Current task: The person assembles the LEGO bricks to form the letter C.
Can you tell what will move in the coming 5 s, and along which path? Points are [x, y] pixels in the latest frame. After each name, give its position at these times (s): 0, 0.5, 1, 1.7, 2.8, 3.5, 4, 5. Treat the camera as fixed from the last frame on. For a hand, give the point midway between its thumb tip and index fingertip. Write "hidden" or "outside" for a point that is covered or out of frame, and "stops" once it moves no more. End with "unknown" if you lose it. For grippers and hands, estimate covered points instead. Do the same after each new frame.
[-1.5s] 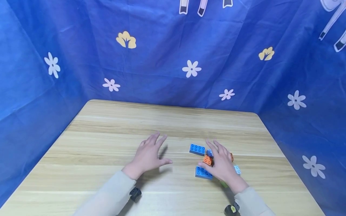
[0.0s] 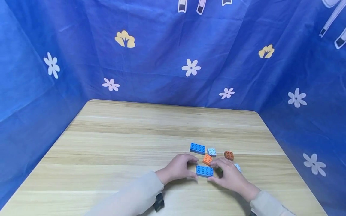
blue 2x4 LEGO brick: [204, 171] [205, 171] [203, 170] [187, 165] [169, 163] stops
left hand: [190, 170] [191, 172] [189, 171] [172, 166] [154, 165] stops
right hand: [200, 174] [200, 174] [199, 173] [182, 167] [164, 165] [164, 165] [167, 162] [196, 164]

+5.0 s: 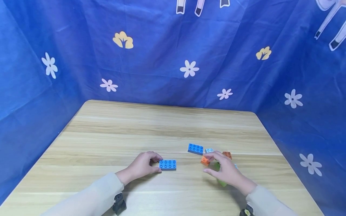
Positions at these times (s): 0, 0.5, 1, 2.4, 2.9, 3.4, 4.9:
lime green 2x2 LEGO brick: [223, 182] [223, 182] [223, 182] [208, 172] [192, 165] [179, 161] [161, 162]
right hand: [195, 164] [208, 173] [213, 180] [196, 173] [181, 166] [168, 162] [151, 164]

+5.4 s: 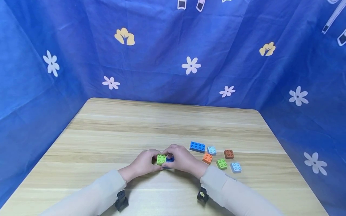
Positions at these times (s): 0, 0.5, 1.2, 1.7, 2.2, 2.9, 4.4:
right hand: [152, 162] [152, 162] [152, 162] [152, 162] [158, 159] [183, 158] [211, 166]

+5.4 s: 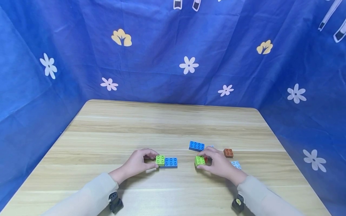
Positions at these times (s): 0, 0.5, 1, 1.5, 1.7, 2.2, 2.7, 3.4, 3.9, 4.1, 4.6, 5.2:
lime green 2x2 LEGO brick: [200, 161] [189, 159] [179, 159] stops
orange 2x2 LEGO brick: [206, 160] [206, 160] [206, 160] [206, 160] [206, 160] [206, 160] [204, 159] [202, 158] [202, 159] [200, 159] [190, 155] [170, 156]
right hand: [188, 163] [177, 161] [167, 162] [166, 162] [165, 162] [165, 162] [175, 159] [191, 159] [191, 160] [189, 160] [179, 156] [159, 158]

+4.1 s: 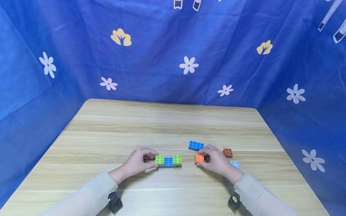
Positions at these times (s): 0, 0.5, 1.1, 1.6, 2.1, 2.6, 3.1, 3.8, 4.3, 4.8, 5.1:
orange 2x2 LEGO brick: [200, 158] [190, 155] [170, 156] [161, 157] stops
right hand: [188, 160] [178, 156] [158, 158] [149, 160] [148, 160] [148, 160] [148, 160] [157, 159] [176, 157] [197, 155] [208, 159]

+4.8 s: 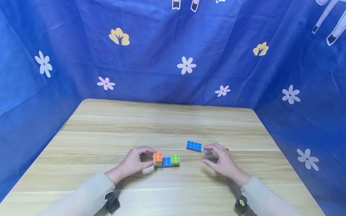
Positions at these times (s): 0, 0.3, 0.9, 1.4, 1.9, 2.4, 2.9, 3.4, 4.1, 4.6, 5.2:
light blue 2x2 LEGO brick: [232, 165] [232, 165] [232, 165] [232, 165] [227, 161] [210, 157] [193, 153] [175, 153] [160, 154] stops
right hand: [194, 155] [205, 159] [219, 166] [222, 167] [217, 163] [200, 159] [182, 155] [165, 155] [149, 157] stops

